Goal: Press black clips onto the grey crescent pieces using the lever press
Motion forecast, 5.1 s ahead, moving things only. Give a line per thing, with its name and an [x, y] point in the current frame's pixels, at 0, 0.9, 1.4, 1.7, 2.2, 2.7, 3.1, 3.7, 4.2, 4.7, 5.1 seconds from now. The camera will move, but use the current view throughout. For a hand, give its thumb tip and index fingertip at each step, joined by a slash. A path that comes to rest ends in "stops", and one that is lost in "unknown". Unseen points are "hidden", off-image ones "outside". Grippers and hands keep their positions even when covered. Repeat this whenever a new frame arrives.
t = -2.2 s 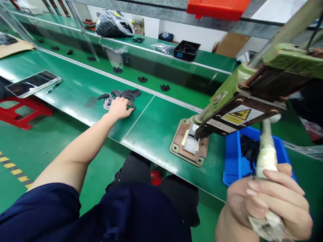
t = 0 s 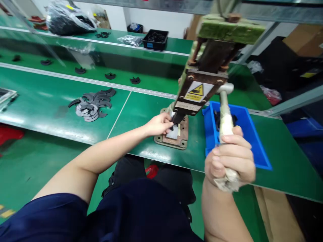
tape-wrapped press lever: [226, 124] [230, 121] [229, 125] [227, 125] [227, 126] [228, 126] [228, 127] [228, 126] [227, 125] [268, 104] [306, 84]
black clip: [173, 126] [173, 126] [173, 126] [173, 126] [173, 126] [173, 126] [173, 126] [173, 126] [173, 126] [169, 124] [175, 138]
grey crescent piece: [171, 126] [173, 125] [173, 125] [173, 125] [173, 125] [173, 125] [173, 125] [173, 125] [173, 125] [168, 124] [171, 136]
grey crescent piece: hidden [93, 115] [116, 115] [151, 118] [166, 119] [166, 120] [168, 119] [167, 120] [166, 120] [159, 123] [161, 135]
left hand: [178, 125]/[172, 122] [98, 119]/[97, 114] [122, 119]/[112, 119] [155, 120]/[149, 117] [170, 122]/[165, 120] [172, 120]/[166, 121] [173, 122]/[166, 121] [173, 121]/[166, 120] [174, 123]/[166, 121] [170, 120]/[160, 121] [172, 131]/[162, 131]
right hand: [216, 161]/[217, 164] [219, 160]/[229, 157] [214, 161]/[219, 162] [215, 161]/[217, 161] stops

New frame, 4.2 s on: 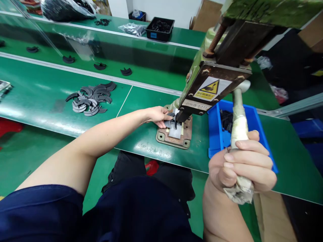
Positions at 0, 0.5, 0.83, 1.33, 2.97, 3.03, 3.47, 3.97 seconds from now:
tape-wrapped press lever: [240, 128] [292, 106] outside stops
black clip: [176, 122] [172, 123] [179, 139] [180, 144] [160, 78] stops
grey crescent piece: [176, 123] [172, 122] [175, 136] [178, 139] [153, 79] stops
grey crescent piece: [169, 118] [164, 122] [166, 134] [169, 136] [153, 79] stops
left hand: [177, 121]/[169, 119] [173, 119]/[162, 119] [176, 132]/[165, 131] [180, 136]/[168, 135] [155, 77]/[154, 82] [156, 80]/[154, 84] [153, 93]/[151, 93] [153, 103]/[150, 102]

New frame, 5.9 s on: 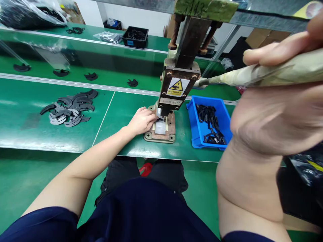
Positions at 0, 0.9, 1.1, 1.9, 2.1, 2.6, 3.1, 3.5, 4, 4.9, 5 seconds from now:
tape-wrapped press lever: [270, 74] [194, 114] [195, 114] [196, 114] [197, 114] [204, 117] [206, 117] [206, 117] [205, 116] [203, 116] [203, 115]
bunch of grey crescent pieces: [65, 117] [65, 117] [68, 113] [108, 122] [109, 122] [101, 123] stops
grey crescent piece: hidden hidden hidden hidden [116, 116] [130, 116] [147, 117] [156, 118] [157, 119] stops
left hand: [155, 120]/[158, 120] [89, 107]/[83, 101] [74, 109]/[66, 106] [112, 123]/[113, 118] [114, 120]/[114, 117] [128, 118]/[130, 113] [150, 115]/[144, 118] [162, 116]/[155, 117] [163, 119]/[159, 118] [113, 118]/[113, 113] [115, 117]/[116, 113]

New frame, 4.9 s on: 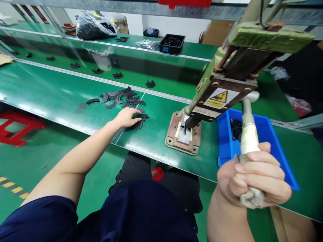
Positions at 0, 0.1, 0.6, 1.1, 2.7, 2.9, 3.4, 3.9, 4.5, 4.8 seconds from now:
tape-wrapped press lever: [249, 138] [251, 136] [251, 138] [250, 139] outside outside stops
black clip: [185, 128] [185, 128] [185, 128] [185, 128] [185, 128] [184, 132] [190, 146] [190, 147] [184, 144] [187, 148]
grey crescent piece: [185, 129] [185, 129] [185, 129] [185, 129] [186, 129] [184, 131] [187, 144] [185, 144] [182, 142] [183, 146]
grey crescent piece: [142, 116] [143, 116] [162, 124] [175, 121] [178, 124] [175, 129] [178, 140] [178, 144] [180, 146] [180, 148]
left hand: [140, 118]/[140, 113] [141, 117]/[142, 114] [156, 123]/[163, 121] [179, 124]/[170, 125] [185, 125]/[176, 129] [183, 129]/[173, 133] [188, 143]/[178, 146] [187, 137]/[177, 138] [182, 141]/[175, 141] [185, 139]/[176, 140]
right hand: [235, 177]/[241, 180] [233, 177]/[241, 180] [237, 177]/[237, 179] [236, 179]/[239, 180] [294, 136]/outside [213, 141]/[224, 130] [181, 144]/[182, 142] [185, 148]/[185, 145] [182, 148]/[180, 143] [182, 150]/[182, 147]

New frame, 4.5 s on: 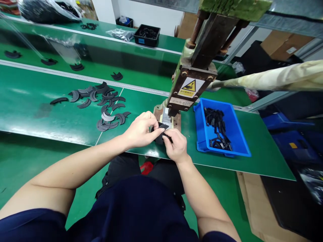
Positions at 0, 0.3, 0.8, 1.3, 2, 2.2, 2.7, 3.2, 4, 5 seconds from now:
tape-wrapped press lever: [275, 79] [275, 79] [275, 79] [275, 79] [275, 79] [275, 79] [275, 79] [275, 79] [316, 78] [215, 118]
black clip: [164, 133] [166, 136] [159, 120] [135, 77] stops
grey crescent piece: [161, 131] [162, 135] [154, 118] [135, 79] stops
grey crescent piece: [159, 135] [160, 137] [153, 118] [135, 79] stops
black clip: hidden hidden hidden hidden hidden [228, 125] [169, 140] [169, 143] [166, 119] [167, 119]
left hand: [163, 131]/[156, 132] [166, 129]/[157, 130] [154, 116]/[147, 119] [151, 88]/[147, 87] [143, 125]/[141, 129] [141, 123]/[141, 125] [169, 146]/[172, 136] [167, 146]/[168, 141] [165, 118]/[163, 118] [126, 117]/[127, 111]
right hand: [164, 138]/[162, 134] [164, 140]/[163, 136] [171, 137]/[172, 129] [211, 139]/[214, 132] [201, 134]/[205, 134] [228, 122]/[226, 121] [175, 144]/[180, 139] [172, 146]/[176, 141] unknown

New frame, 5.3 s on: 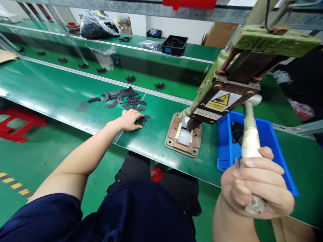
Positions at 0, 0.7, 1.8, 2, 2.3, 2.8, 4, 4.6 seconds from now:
tape-wrapped press lever: [251, 141] [253, 143] [258, 146] [258, 146] [256, 143] [253, 143] [249, 142] [250, 143]
grey crescent piece: [143, 118] [162, 123] [182, 126] [183, 128] [182, 130] [185, 131] stops
grey crescent piece: hidden hidden hidden hidden hidden hidden [158, 123] [176, 125]
left hand: [141, 126]/[143, 117] [159, 124]/[163, 121] [188, 127]/[180, 126] [189, 129]/[181, 127] [189, 131]/[185, 129] [164, 111]/[161, 113] [155, 122]/[158, 121] [179, 126]/[175, 125]
right hand: [240, 184]/[235, 181] [238, 183]/[236, 187] [241, 186]/[237, 188] [242, 186]/[239, 189] [241, 185]/[241, 189] [238, 184]/[240, 188] stops

